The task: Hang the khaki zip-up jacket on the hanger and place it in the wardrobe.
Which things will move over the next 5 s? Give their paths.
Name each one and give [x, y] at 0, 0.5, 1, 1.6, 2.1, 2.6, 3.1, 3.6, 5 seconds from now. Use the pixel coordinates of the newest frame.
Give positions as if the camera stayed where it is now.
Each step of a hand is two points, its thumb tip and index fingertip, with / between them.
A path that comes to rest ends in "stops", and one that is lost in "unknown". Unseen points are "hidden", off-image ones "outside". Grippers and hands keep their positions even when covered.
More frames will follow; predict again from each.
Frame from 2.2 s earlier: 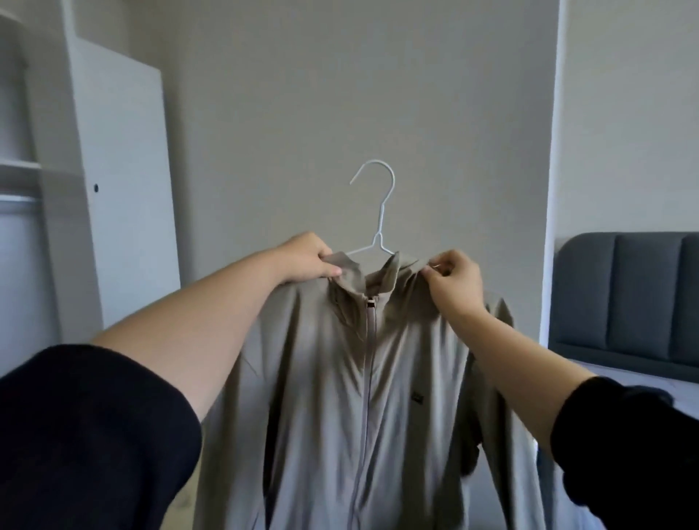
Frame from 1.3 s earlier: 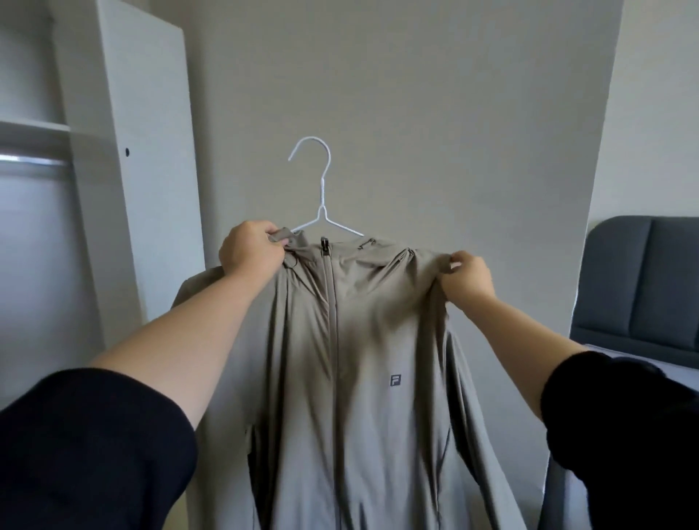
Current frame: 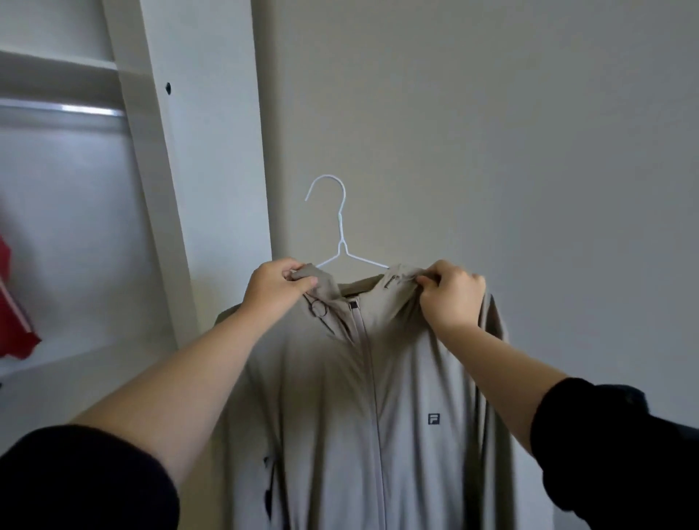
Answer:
khaki zip-up jacket: [366, 410] [315, 179] [124, 45] outside [36, 168] [45, 157] [2, 158] outside outside
white wire hanger: [343, 244] [298, 50] outside outside [7, 73] [21, 85] outside outside outside
left hand: [311, 276]/[309, 277] [256, 111]/[240, 115] outside outside outside outside/[8, 130] outside outside outside
right hand: [423, 275]/[423, 280] [369, 111]/[374, 126] outside outside/[30, 65] [52, 97]/[84, 116] [53, 99]/[70, 117] [23, 118]/[35, 129] [4, 121]/[11, 130] outside

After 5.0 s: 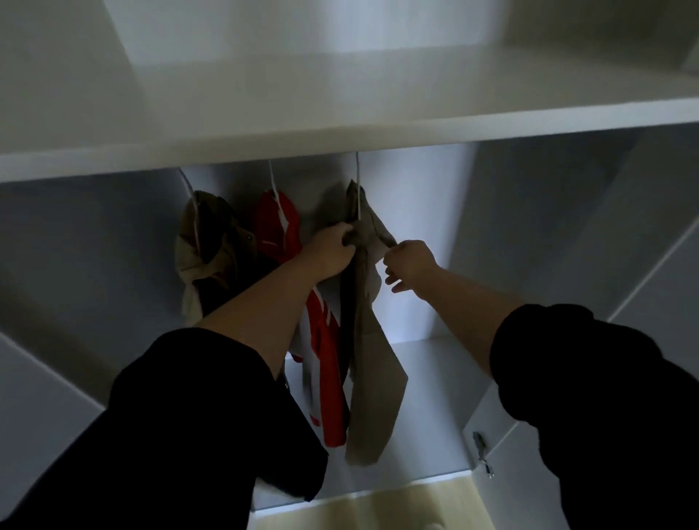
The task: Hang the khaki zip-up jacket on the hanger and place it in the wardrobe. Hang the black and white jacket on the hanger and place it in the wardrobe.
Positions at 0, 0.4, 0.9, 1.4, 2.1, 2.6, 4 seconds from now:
khaki zip-up jacket: [369, 328] [378, 345] [378, 345] hidden hidden hidden hidden
left hand: [353, 247]/[354, 236] [440, 304]/[449, 274] outside unknown
right hand: [388, 260]/[386, 267] [510, 311]/[506, 299] outside unknown

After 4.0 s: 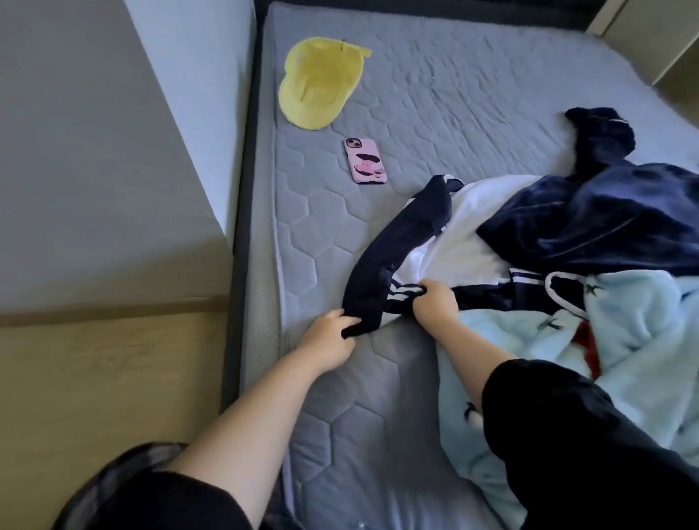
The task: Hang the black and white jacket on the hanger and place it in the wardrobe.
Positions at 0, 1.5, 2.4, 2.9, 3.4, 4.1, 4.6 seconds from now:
black and white jacket: [437, 251] [394, 295] [392, 306] [407, 331] [404, 316] [416, 227] [387, 227]
left hand: [351, 332]/[359, 315] [301, 278]/[334, 277] [309, 323]/[314, 297] [330, 321]/[324, 286] [329, 322]/[323, 293] [350, 226]/[305, 93] [194, 189]/[183, 171]
right hand: [425, 303]/[412, 298] [389, 315]/[398, 269] [388, 267]/[365, 221] [386, 347]/[404, 318] [395, 349]/[389, 351] [469, 131]/[490, 149] [496, 135]/[478, 128]

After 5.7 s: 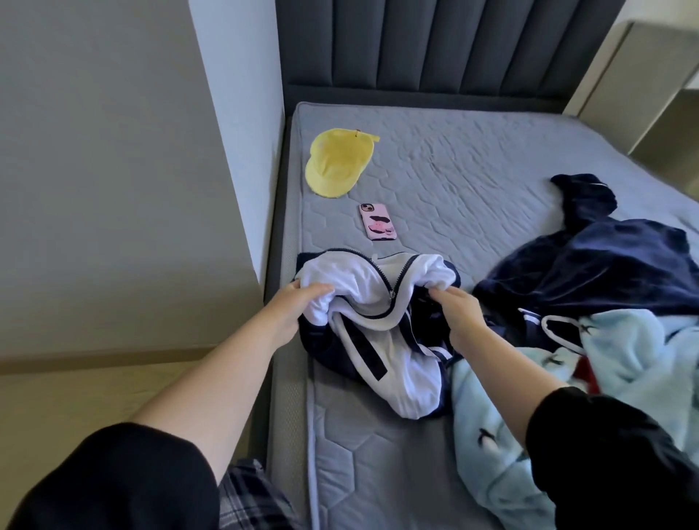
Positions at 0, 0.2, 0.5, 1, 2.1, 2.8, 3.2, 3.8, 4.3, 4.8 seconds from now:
black and white jacket: [380, 322] [375, 310] [376, 284] [428, 208] [506, 123] [412, 388] [407, 281] [393, 325] stops
left hand: [333, 286]/[329, 283] [323, 270]/[322, 261] [334, 233]/[336, 221] outside outside [330, 283]/[330, 284] [341, 161]/[330, 128] [419, 353]/[400, 326] [409, 357]/[399, 366] [379, 396]/[390, 404]
right hand: [429, 290]/[426, 297] [440, 275]/[426, 262] [450, 199]/[400, 227] [448, 15]/[451, 15] outside [461, 277]/[460, 280] [445, 174]/[456, 150] [503, 364]/[507, 362] [566, 236]/[602, 206] [443, 454]/[416, 367]

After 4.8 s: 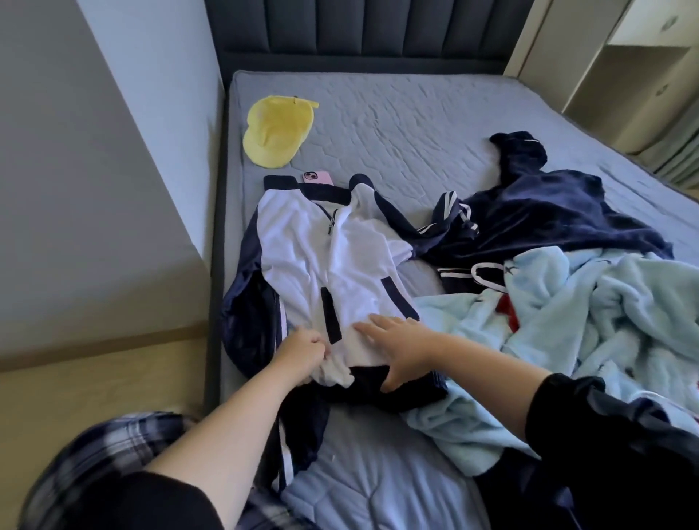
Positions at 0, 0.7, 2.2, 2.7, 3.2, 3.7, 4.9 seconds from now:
black and white jacket: [333, 284] [326, 289] [345, 301] [345, 319] [346, 315] [354, 316] [354, 314]
white wire hanger: hidden hidden hidden hidden outside outside [560, 244]
left hand: [321, 349]/[331, 356] [347, 393]/[339, 328] [267, 369]/[259, 367] [314, 378]/[317, 372] [328, 354]/[324, 331] [469, 421]/[476, 384] [368, 369]/[368, 374]
right hand: [379, 391]/[354, 319] [380, 328]/[376, 326] [446, 357]/[440, 358] [384, 355]/[393, 343] [414, 343]/[425, 323] [509, 401]/[513, 377] [493, 295]/[485, 292]

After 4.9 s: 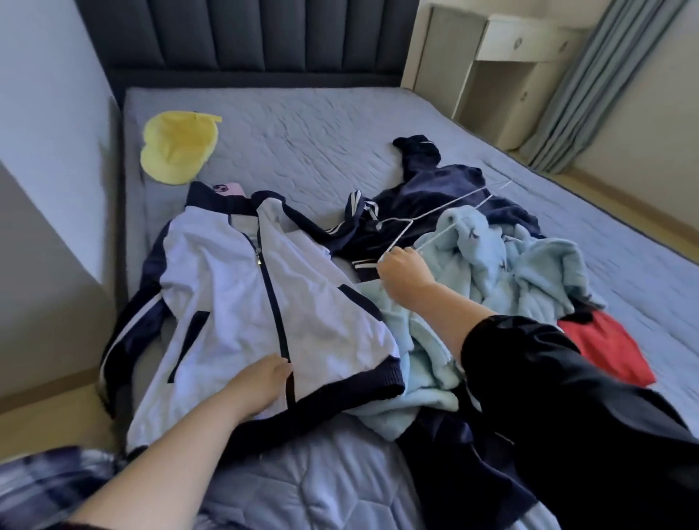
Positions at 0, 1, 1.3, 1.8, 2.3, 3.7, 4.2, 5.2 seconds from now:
black and white jacket: [268, 311] [244, 311] [223, 324] [239, 325] [223, 328] [229, 318] [235, 335] [257, 341]
white wire hanger: [437, 222] [421, 243] stops
left hand: [288, 361]/[291, 367] [171, 388]/[150, 395] [176, 384]/[140, 388] [160, 358]/[181, 373] [173, 386]/[161, 395] [201, 436]/[166, 427] [193, 496]/[164, 474] [262, 390]/[258, 362]
right hand: [391, 274]/[386, 273] [172, 300]/[149, 276] [124, 276]/[127, 278] [143, 312]/[181, 306] [113, 314]/[125, 321] [230, 389]/[217, 395] [238, 462]/[224, 440] [310, 334]/[304, 318]

